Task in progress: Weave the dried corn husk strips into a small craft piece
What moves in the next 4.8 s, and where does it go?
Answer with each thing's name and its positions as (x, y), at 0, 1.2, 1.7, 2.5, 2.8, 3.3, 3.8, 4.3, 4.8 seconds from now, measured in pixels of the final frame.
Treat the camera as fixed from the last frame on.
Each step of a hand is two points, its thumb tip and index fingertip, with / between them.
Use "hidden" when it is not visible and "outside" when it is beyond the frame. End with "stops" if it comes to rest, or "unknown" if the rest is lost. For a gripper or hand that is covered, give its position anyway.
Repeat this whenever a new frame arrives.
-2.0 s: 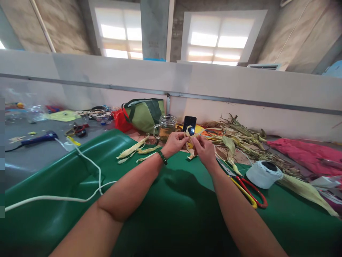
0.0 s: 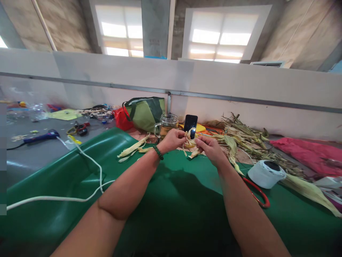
right hand: (193, 139)/(197, 147) (194, 141)/(192, 137) (192, 141)/(190, 143) (194, 139)/(195, 143) (196, 139)/(196, 143) (197, 139)/(197, 144) (194, 140)/(191, 141) (196, 140)/(197, 145) (194, 139)/(193, 140)

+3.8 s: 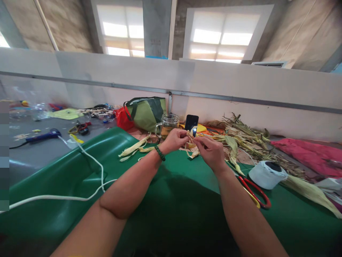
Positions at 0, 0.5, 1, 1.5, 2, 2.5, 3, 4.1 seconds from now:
woven corn husk strips: (191, 136) (193, 138) (192, 138) (191, 141) (196, 148) (199, 151) (199, 145) (201, 139)
left hand: (189, 140)/(189, 143) (192, 140)/(186, 145) (190, 143)/(188, 148) (190, 146)/(188, 151) (191, 152)/(190, 156) (193, 158)/(191, 163) (201, 152)/(199, 155) (201, 140)/(196, 145)
right hand: (195, 140)/(192, 141) (197, 140)/(198, 146) (195, 139)/(194, 140) (193, 142)/(194, 145) (197, 139)/(198, 144) (200, 139)/(200, 142) (207, 135)/(202, 139) (219, 126)/(204, 137)

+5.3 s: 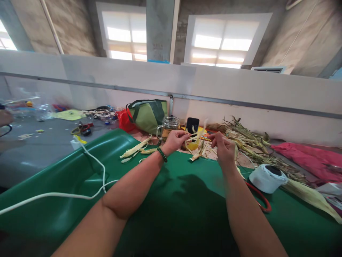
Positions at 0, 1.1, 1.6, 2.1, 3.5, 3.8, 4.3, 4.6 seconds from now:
left hand: (192, 136)/(191, 138) (189, 135)/(189, 139) (198, 139)/(194, 143) (200, 141)/(199, 141) (198, 143)/(194, 144) (198, 146)/(194, 147) (197, 142)/(193, 145) (194, 145)/(196, 147)
right hand: (216, 133)/(212, 146) (192, 145)/(191, 143) (192, 143)/(192, 147) (203, 137)/(203, 143) (195, 141)/(196, 150) (195, 145)/(198, 153) (197, 142)/(196, 147) (201, 136)/(203, 140)

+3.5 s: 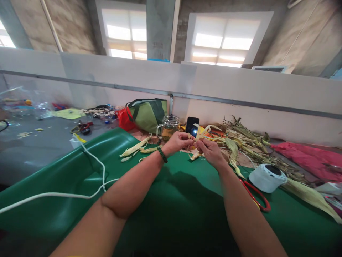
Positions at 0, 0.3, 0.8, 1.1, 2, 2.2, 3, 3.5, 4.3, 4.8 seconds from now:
left hand: (198, 143)/(194, 144) (198, 146)/(194, 146) (197, 142)/(192, 144) (194, 145)/(196, 146) (196, 146)/(193, 146) (195, 145)/(191, 145) (196, 145)/(192, 146) (197, 146)/(192, 148) (198, 145)/(193, 149) (195, 147)/(191, 152)
right hand: (195, 141)/(196, 149) (195, 144)/(198, 152) (197, 142)/(196, 146) (202, 136)/(203, 139) (194, 144)/(194, 146) (196, 144)/(194, 145) (198, 143)/(197, 146) (195, 143)/(193, 145) (196, 141)/(197, 146) (195, 141)/(193, 139)

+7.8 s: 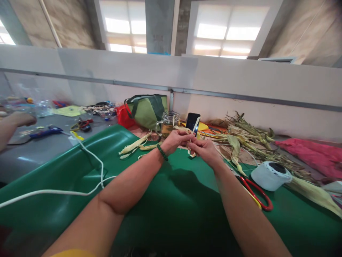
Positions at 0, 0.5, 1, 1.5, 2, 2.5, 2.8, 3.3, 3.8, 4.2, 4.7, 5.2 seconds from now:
woven corn husk strips: (190, 136) (187, 134) (192, 142) (189, 132) (194, 135) (194, 137) (195, 137) (194, 137) (195, 140) stops
left hand: (196, 136)/(192, 138) (194, 133)/(189, 133) (201, 152)/(197, 150) (194, 133)/(193, 132) (196, 139)/(194, 140) (194, 140)/(193, 140) (196, 144)/(195, 141) (194, 139)/(193, 136) (198, 142)/(195, 138) (198, 146)/(196, 142) (200, 143)/(196, 142) (200, 141)/(197, 141)
right hand: (188, 142)/(192, 153) (182, 149)/(190, 159) (193, 140)/(196, 144) (199, 133)/(199, 140) (191, 143)/(194, 138) (193, 143)/(194, 141) (194, 142)/(197, 141) (197, 138)/(194, 138) (196, 135)/(200, 138) (196, 135)/(203, 138) (198, 136)/(204, 133) (200, 133)/(202, 136)

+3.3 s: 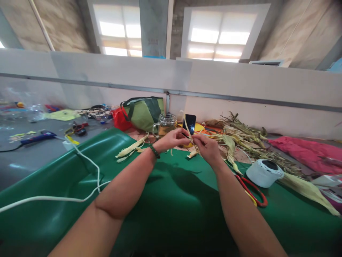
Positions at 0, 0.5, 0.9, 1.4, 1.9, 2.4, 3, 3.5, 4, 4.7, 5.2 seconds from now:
woven corn husk strips: (191, 138) (191, 140) (192, 141) (193, 141) (192, 141) (191, 141) (190, 140) (191, 152) (190, 141) (182, 139) (180, 139)
left hand: (190, 139)/(190, 137) (195, 143)/(191, 139) (195, 146)/(193, 142) (196, 144)/(192, 143) (196, 141)/(194, 142) (195, 138)/(193, 144) (194, 137)/(191, 145) (197, 156)/(192, 158) (193, 137)/(191, 147) (189, 141)/(185, 142) (186, 132)/(183, 142)
right hand: (194, 139)/(191, 139) (193, 136)/(197, 139) (193, 136)/(199, 138) (194, 137)/(200, 134) (196, 134)/(198, 137) (202, 131)/(202, 136) (203, 130)/(202, 134) (210, 125)/(210, 137) (216, 125)/(211, 133) (182, 149)/(189, 158) (182, 150)/(189, 157)

